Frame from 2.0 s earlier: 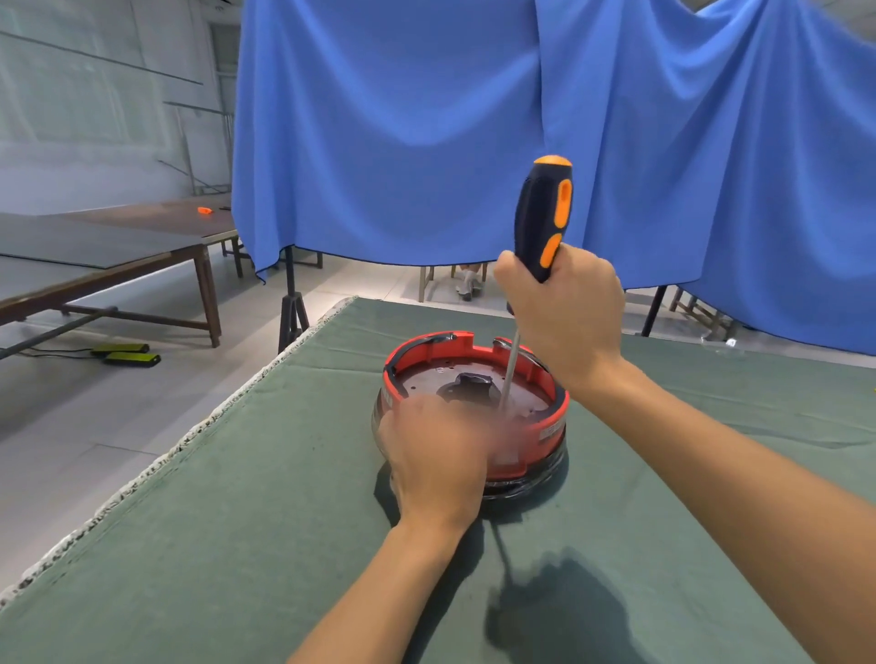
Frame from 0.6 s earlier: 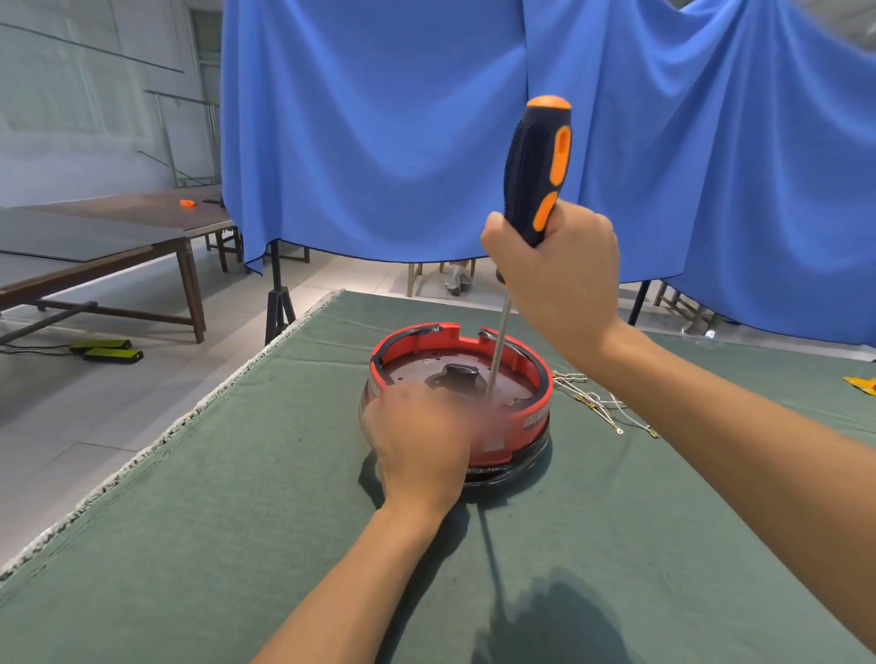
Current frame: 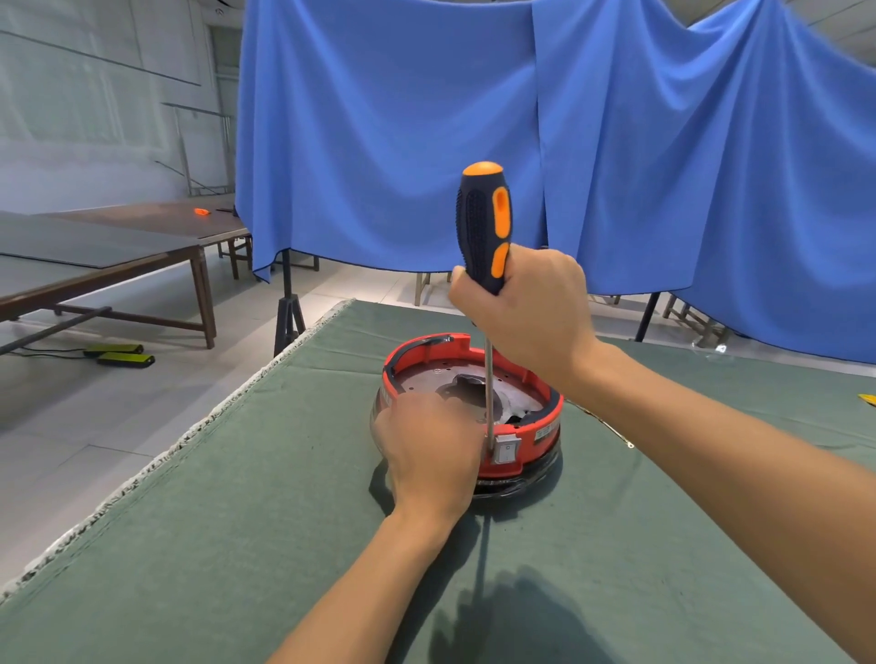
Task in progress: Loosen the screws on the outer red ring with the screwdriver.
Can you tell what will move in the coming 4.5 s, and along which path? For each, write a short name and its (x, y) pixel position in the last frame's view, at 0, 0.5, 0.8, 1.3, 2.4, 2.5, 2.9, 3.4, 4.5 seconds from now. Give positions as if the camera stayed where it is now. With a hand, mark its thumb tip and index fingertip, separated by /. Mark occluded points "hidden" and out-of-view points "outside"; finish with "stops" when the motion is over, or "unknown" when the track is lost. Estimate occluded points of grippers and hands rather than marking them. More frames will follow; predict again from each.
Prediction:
navy and orange screwdriver: (487, 283) (450, 263) (498, 251) (744, 368) (706, 490) (681, 489) (661, 504) (672, 489) (708, 373)
round appliance base with red ring: (469, 413) (471, 412) (472, 412) (476, 411) (483, 417) (483, 417) (483, 417) (478, 411) (497, 411)
small gray square switch: (505, 449) (505, 449) (505, 449) hidden (561, 433) (579, 428) (628, 450) (647, 435) (628, 435)
left hand: (459, 413)/(461, 433) (456, 417)/(462, 437) (460, 412)/(465, 430) (514, 471)/(518, 442) (545, 414)/(553, 413) (563, 411)/(574, 414) (618, 436)/(616, 428) (466, 444)/(472, 409) (490, 465)/(498, 430)
right hand: (466, 269)/(498, 301) (425, 267)/(466, 283) (473, 248)/(509, 277) (762, 317)/(716, 354) (703, 447)/(712, 465) (661, 441)/(673, 458) (621, 436)/(632, 452) (645, 416)/(657, 442) (674, 350)/(701, 404)

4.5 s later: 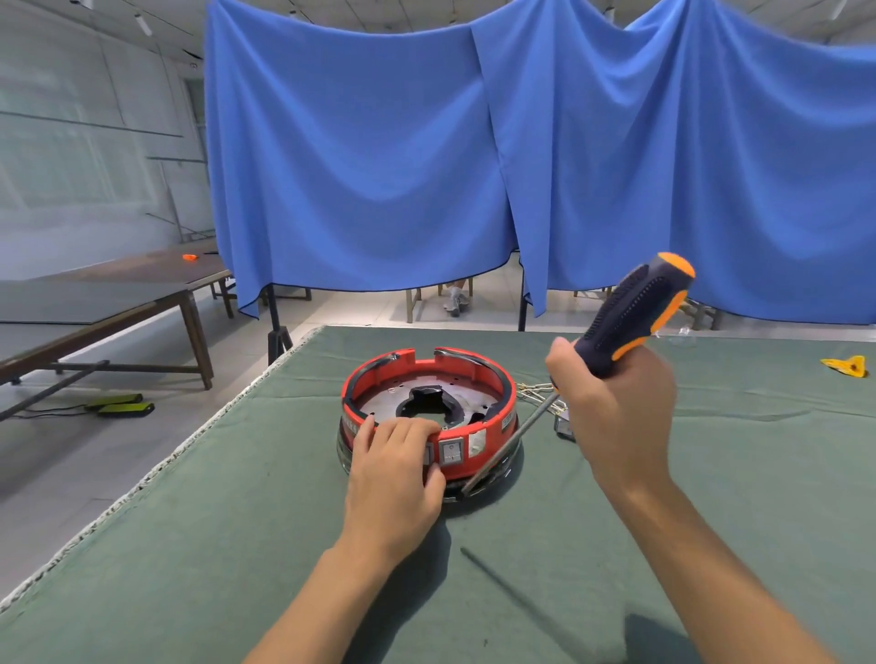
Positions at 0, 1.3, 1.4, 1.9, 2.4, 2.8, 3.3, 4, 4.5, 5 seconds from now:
navy and orange screwdriver: (589, 360) (583, 341) (577, 334) (472, 258) (454, 257) (496, 261) (485, 283) (439, 297) (452, 272) (404, 293)
left hand: (431, 471)/(437, 437) (462, 455)/(456, 430) (469, 462)/(455, 434) (470, 471)/(451, 428) (467, 463)/(445, 429) (416, 427)/(430, 426) (414, 428)/(426, 432) (411, 425)/(425, 427) stops
right hand: (558, 343)/(585, 390) (549, 327)/(576, 376) (541, 324)/(571, 369) (461, 258)/(480, 275) (442, 255)/(463, 274) (474, 258)/(509, 279) (462, 279)/(489, 307) (419, 284)/(440, 308) (435, 271)/(464, 289) (391, 292)/(417, 304)

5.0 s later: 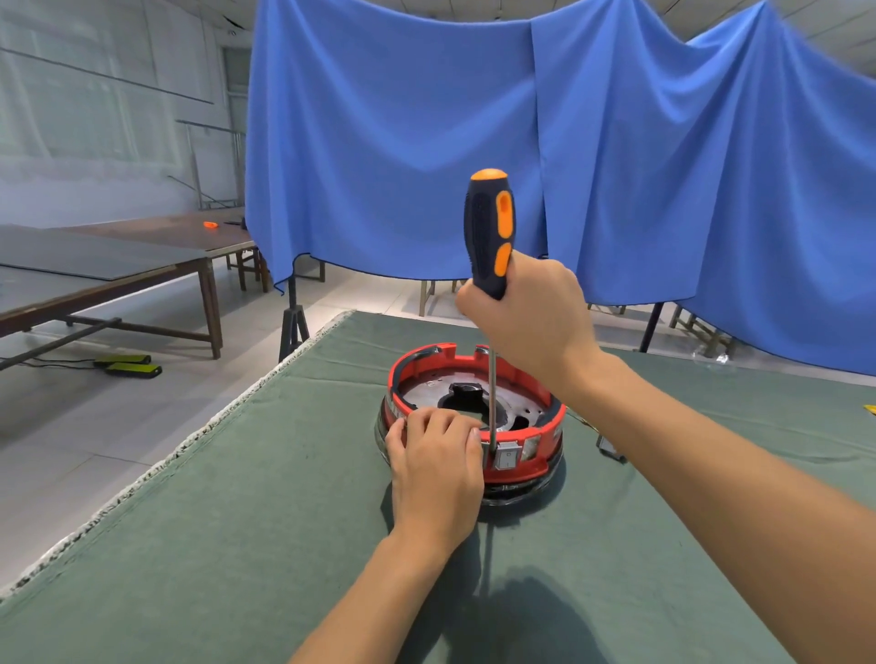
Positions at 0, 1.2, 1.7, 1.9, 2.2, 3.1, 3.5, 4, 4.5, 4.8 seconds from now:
navy and orange screwdriver: (491, 289) (704, 412) (704, 474) (697, 476) (692, 483) (626, 428) (632, 432) (686, 478) (676, 470) (648, 443)
left hand: (468, 423)/(480, 427) (473, 431)/(488, 428) (480, 432)/(489, 428) (480, 433)/(488, 427) (483, 434)/(491, 430) (479, 432)/(497, 442) (481, 431)/(496, 437) stops
right hand: (474, 286)/(508, 302) (710, 382)/(690, 401) (716, 456)/(697, 466) (709, 458)/(692, 470) (705, 470)/(689, 479) (631, 408)/(621, 418) (637, 410)/(624, 420) (705, 458)/(678, 467) (695, 452)/(671, 461) (663, 423)/(647, 434)

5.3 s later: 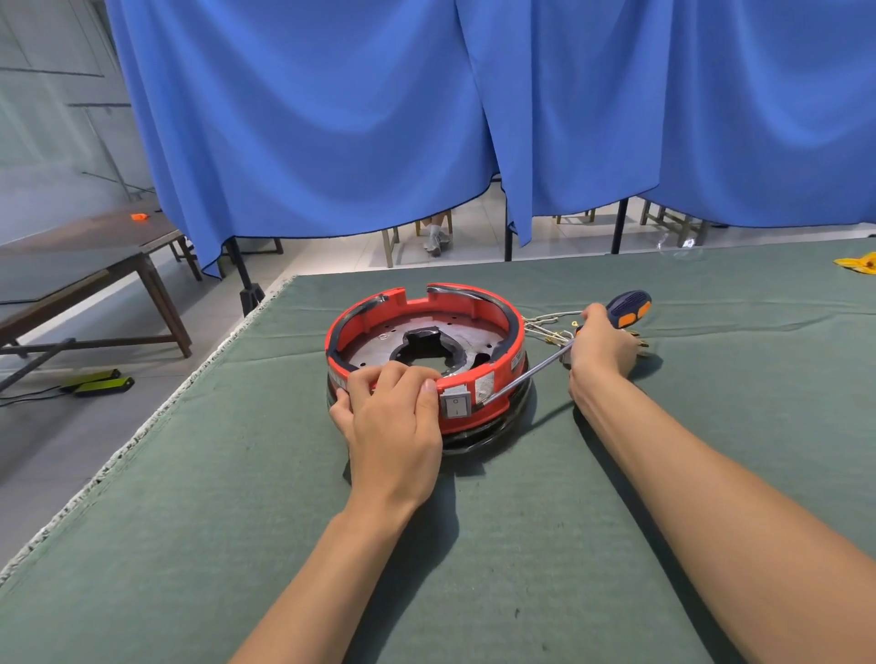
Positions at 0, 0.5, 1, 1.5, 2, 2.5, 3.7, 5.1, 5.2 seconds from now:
navy and orange screwdriver: (584, 335) (634, 269) (553, 170) (479, 182) (382, 200) (374, 202) (656, 291) (580, 322) (578, 318)
left hand: (426, 377)/(447, 382) (420, 377)/(440, 358) (424, 389)/(423, 370) (416, 381)/(421, 367) (417, 380)/(423, 368) (424, 383)/(423, 369) (430, 387)/(437, 369) stops
right hand: (589, 311)/(585, 325) (644, 235)/(627, 262) (513, 140)/(542, 204) (438, 162)/(484, 213) (367, 191)/(399, 213) (358, 201)/(388, 214) (667, 256)/(646, 280) (579, 301)/(577, 314) (576, 298)/(576, 309)

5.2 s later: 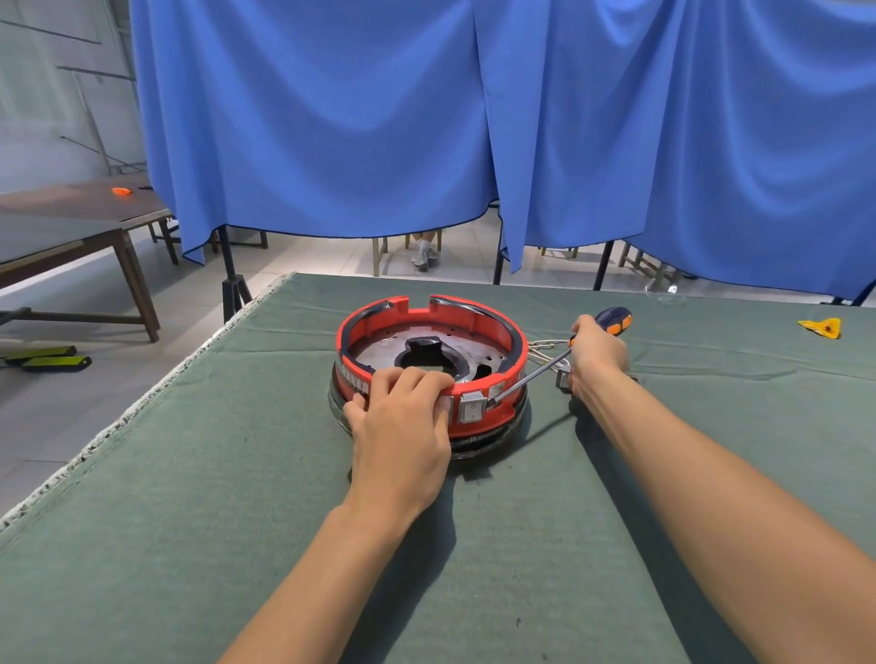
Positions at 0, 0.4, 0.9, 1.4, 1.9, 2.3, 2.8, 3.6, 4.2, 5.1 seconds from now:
navy and orange screwdriver: (576, 346) (590, 343) (664, 386) (648, 407) (615, 389) (588, 382) (616, 393) (627, 416) (663, 427) (625, 411)
left hand: (441, 391)/(454, 377) (446, 400)/(454, 384) (459, 425)/(465, 386) (462, 457)/(462, 388) (457, 452)/(461, 388) (464, 447)/(465, 383) (473, 439)/(466, 378) (485, 427)/(486, 382) (481, 416)/(469, 370) (544, 437)/(520, 373)
right hand: (577, 327)/(575, 338) (589, 321)/(585, 339) (680, 363)/(656, 381) (667, 389)/(641, 399) (635, 369)/(615, 381) (596, 360)/(583, 373) (629, 374)/(616, 389) (626, 392)/(624, 408) (665, 404)/(665, 422) (542, 407)/(590, 398)

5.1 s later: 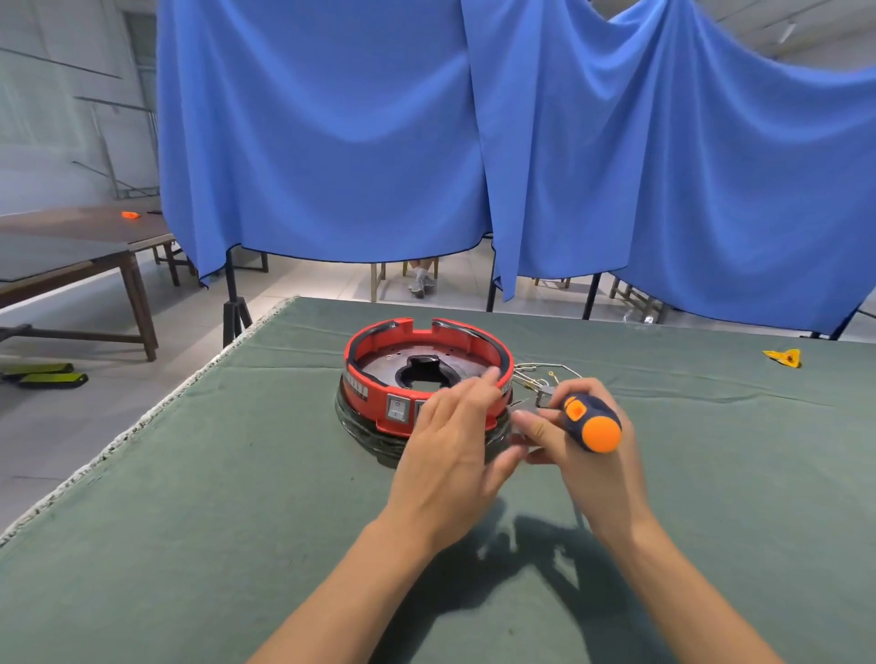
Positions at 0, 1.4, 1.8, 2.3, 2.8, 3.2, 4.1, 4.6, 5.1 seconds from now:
navy and orange screwdriver: (582, 418) (579, 325) (578, 325) (589, 331) (575, 327) (524, 261) (447, 251) (529, 255) (502, 274)
left hand: (516, 441)/(496, 385) (447, 421)/(432, 394) (446, 413)/(430, 388) (443, 419)/(433, 389) (444, 418)/(433, 390) (447, 418)/(435, 392) (455, 432)/(436, 400) (456, 420)/(433, 373) (450, 422)/(430, 381)
right hand: (513, 414)/(552, 406) (588, 290)/(578, 320) (588, 283)/(600, 325) (607, 287)/(604, 323) (582, 285)/(595, 326) (513, 243)/(536, 264) (428, 218)/(446, 232) (525, 217)/(548, 245) (498, 238)/(512, 267)

